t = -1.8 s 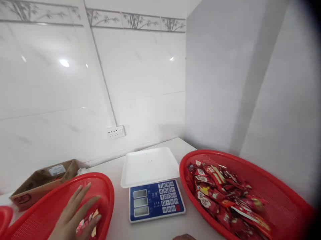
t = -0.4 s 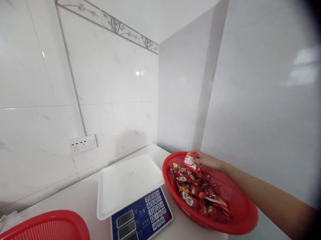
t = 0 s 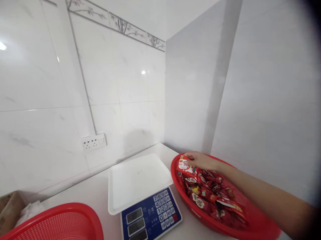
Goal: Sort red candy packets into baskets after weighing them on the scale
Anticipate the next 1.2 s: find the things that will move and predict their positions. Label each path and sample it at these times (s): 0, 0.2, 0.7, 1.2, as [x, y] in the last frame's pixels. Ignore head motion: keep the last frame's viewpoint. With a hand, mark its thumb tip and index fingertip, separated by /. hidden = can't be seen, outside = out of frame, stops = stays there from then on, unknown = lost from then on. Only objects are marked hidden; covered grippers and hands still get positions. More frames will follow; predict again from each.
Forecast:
large red candy packet with cartoon print: [187, 167] [169, 172] [164, 202] [169, 228]
right hand: [183, 164]/[182, 163] [164, 167]/[160, 163] [157, 195]/[152, 189] [174, 222]/[180, 226]

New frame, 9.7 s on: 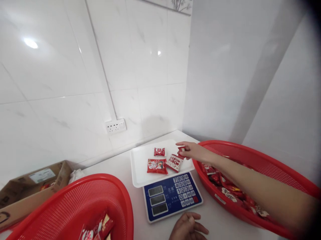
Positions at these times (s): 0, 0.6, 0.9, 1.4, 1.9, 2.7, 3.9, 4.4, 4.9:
white and red square snack packet: [174, 163] [174, 163] [174, 163] [174, 163] [174, 163] [173, 162] hidden [228, 169] [228, 169]
tiny red wrapped candy: [181, 151] [186, 156] [186, 158] [186, 158] [190, 156] hidden hidden [189, 158] [171, 157]
right hand: [180, 152]/[175, 146] [183, 157]/[180, 153] [183, 158]/[179, 154] [183, 160]/[180, 156] [187, 161]/[185, 161] [174, 169]/[176, 164] [223, 149]/[230, 153] [191, 164]/[182, 155] [202, 160]/[194, 154]

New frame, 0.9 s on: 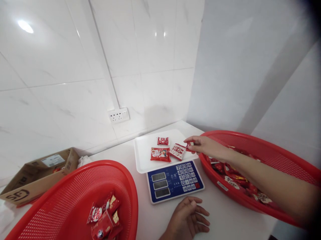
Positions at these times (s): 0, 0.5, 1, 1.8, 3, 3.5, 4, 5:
white and red square snack packet: [178, 151] [178, 151] [178, 151] [176, 151] hidden [234, 158] stops
tiny red wrapped candy: [190, 147] [190, 147] [195, 145] hidden hidden [193, 147] [174, 146] [174, 146]
right hand: [187, 147]/[183, 143] [187, 148]/[184, 145] [191, 150]/[189, 150] [177, 157]/[179, 153] [231, 138]/[238, 142] [195, 153]/[186, 144] [207, 149]/[199, 143] [230, 180]/[217, 176]

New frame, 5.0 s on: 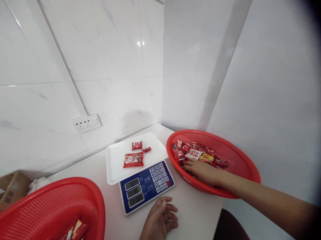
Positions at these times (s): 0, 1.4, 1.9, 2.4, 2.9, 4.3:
red candy packet with white label: hidden hidden [188, 158] [189, 149] [168, 195] [165, 209]
left hand: [165, 200]/[170, 200] [164, 200]/[169, 201] [164, 200]/[169, 200] [164, 200]/[169, 200] [157, 201]/[165, 193] [164, 202]/[168, 201]
right hand: [192, 174]/[183, 173] [185, 172]/[179, 173] [188, 153]/[184, 153] [189, 145]/[192, 147] [166, 184]/[172, 192] [152, 153]/[149, 145]

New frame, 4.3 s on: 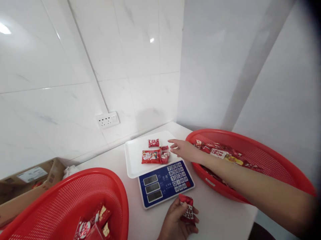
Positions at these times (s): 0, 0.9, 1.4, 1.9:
red candy packet with white label: [187, 209] [199, 216] [205, 218] hidden
left hand: [186, 202]/[190, 201] [209, 228]/[203, 212] [201, 220]/[206, 226] [206, 221]/[205, 220]
right hand: [172, 150]/[167, 143] [193, 206]/[198, 213] [197, 199]/[209, 212] [233, 181]/[226, 168]

